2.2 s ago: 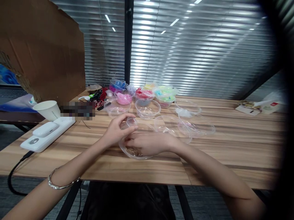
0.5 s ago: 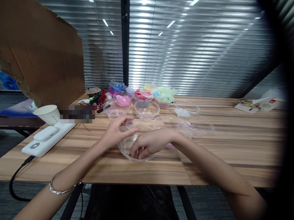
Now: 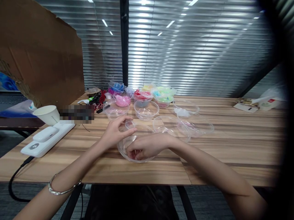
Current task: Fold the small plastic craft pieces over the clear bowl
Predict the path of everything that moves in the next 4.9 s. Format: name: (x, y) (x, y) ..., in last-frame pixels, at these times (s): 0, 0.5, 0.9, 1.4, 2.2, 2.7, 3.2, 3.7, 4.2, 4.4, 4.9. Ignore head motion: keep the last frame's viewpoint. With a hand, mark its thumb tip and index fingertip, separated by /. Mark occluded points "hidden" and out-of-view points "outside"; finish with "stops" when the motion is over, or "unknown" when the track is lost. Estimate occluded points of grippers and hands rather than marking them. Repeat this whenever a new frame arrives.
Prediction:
small clear plastic container: (130, 125) (130, 125) (130, 126) (130, 126) (129, 126) (133, 133) stops
left hand: (136, 129)/(133, 120) (136, 130)/(134, 120) (136, 130)/(134, 120) (136, 130)/(134, 120) (135, 131)/(134, 120) (137, 141)/(138, 124) stops
right hand: (139, 157)/(137, 161) (139, 159)/(136, 162) (140, 159)/(136, 162) (139, 160)/(137, 162) (143, 143)/(143, 145) (136, 127)/(135, 130) (134, 129)/(131, 132) (136, 130)/(128, 132) (135, 129)/(131, 133) (134, 130)/(130, 133) (135, 129)/(133, 132)

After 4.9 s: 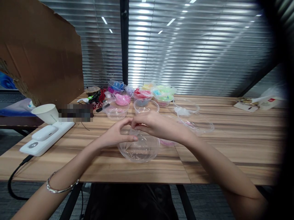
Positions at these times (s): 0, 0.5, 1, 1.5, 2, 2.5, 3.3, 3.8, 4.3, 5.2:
right hand: (135, 128)/(133, 131) (133, 129)/(133, 132) (134, 127)/(131, 129) (134, 127)/(128, 129) (134, 129)/(128, 131) (135, 128)/(128, 131) (135, 128)/(130, 130) (134, 129)/(125, 129) stops

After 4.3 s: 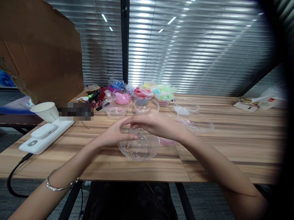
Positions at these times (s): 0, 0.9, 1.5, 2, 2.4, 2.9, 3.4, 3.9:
left hand: (138, 137)/(139, 121) (137, 136)/(138, 120) (137, 137)/(139, 119) (137, 137)/(139, 119) (136, 136)/(138, 118) (136, 136)/(138, 118) (136, 135)/(139, 118) (136, 131)/(137, 117)
right hand: (135, 127)/(124, 129) (134, 127)/(124, 129) (134, 125)/(125, 129) (134, 126)/(127, 129) (134, 124)/(126, 127) (134, 126)/(125, 125) (135, 125)/(124, 129) (135, 123)/(125, 123)

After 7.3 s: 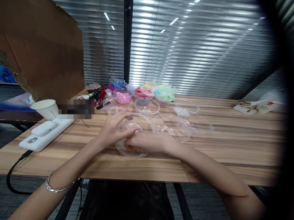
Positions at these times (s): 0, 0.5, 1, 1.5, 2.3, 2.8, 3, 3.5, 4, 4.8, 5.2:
right hand: (134, 146)/(136, 152) (136, 148)/(134, 151) (131, 147)/(130, 150) (140, 140)/(134, 147) (130, 141)/(125, 143) (138, 143)/(138, 149) (134, 146)/(135, 149) (133, 143)/(134, 148) (128, 143)/(129, 147) (130, 144)/(132, 148) (131, 145)/(133, 149)

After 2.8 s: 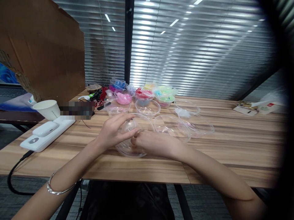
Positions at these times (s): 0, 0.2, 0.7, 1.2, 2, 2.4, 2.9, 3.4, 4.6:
right hand: (138, 144)/(138, 150) (135, 147)/(136, 150) (134, 144)/(135, 149) (129, 144)/(130, 147) (131, 145)/(133, 149) (132, 146)/(134, 150) (133, 145)/(138, 147) (136, 146)/(139, 148) (137, 150)/(134, 155)

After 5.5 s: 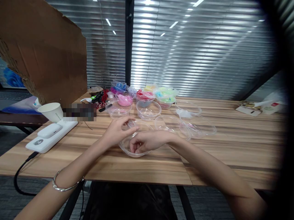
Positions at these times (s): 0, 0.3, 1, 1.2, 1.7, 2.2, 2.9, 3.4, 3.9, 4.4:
left hand: (137, 128)/(136, 120) (137, 128)/(136, 120) (138, 127)/(136, 120) (138, 127)/(136, 120) (137, 126)/(135, 119) (137, 128)/(135, 113) (138, 131)/(136, 113) (138, 131)/(136, 114) (139, 133)/(137, 115) (140, 133)/(139, 119)
right hand: (138, 153)/(135, 156) (138, 152)/(135, 156) (137, 153)/(136, 155) (137, 152)/(136, 154) (134, 145)/(132, 148) (139, 118)/(138, 119) (135, 120)/(132, 122) (136, 122)/(131, 123) (136, 124)/(130, 127) (136, 124)/(128, 122)

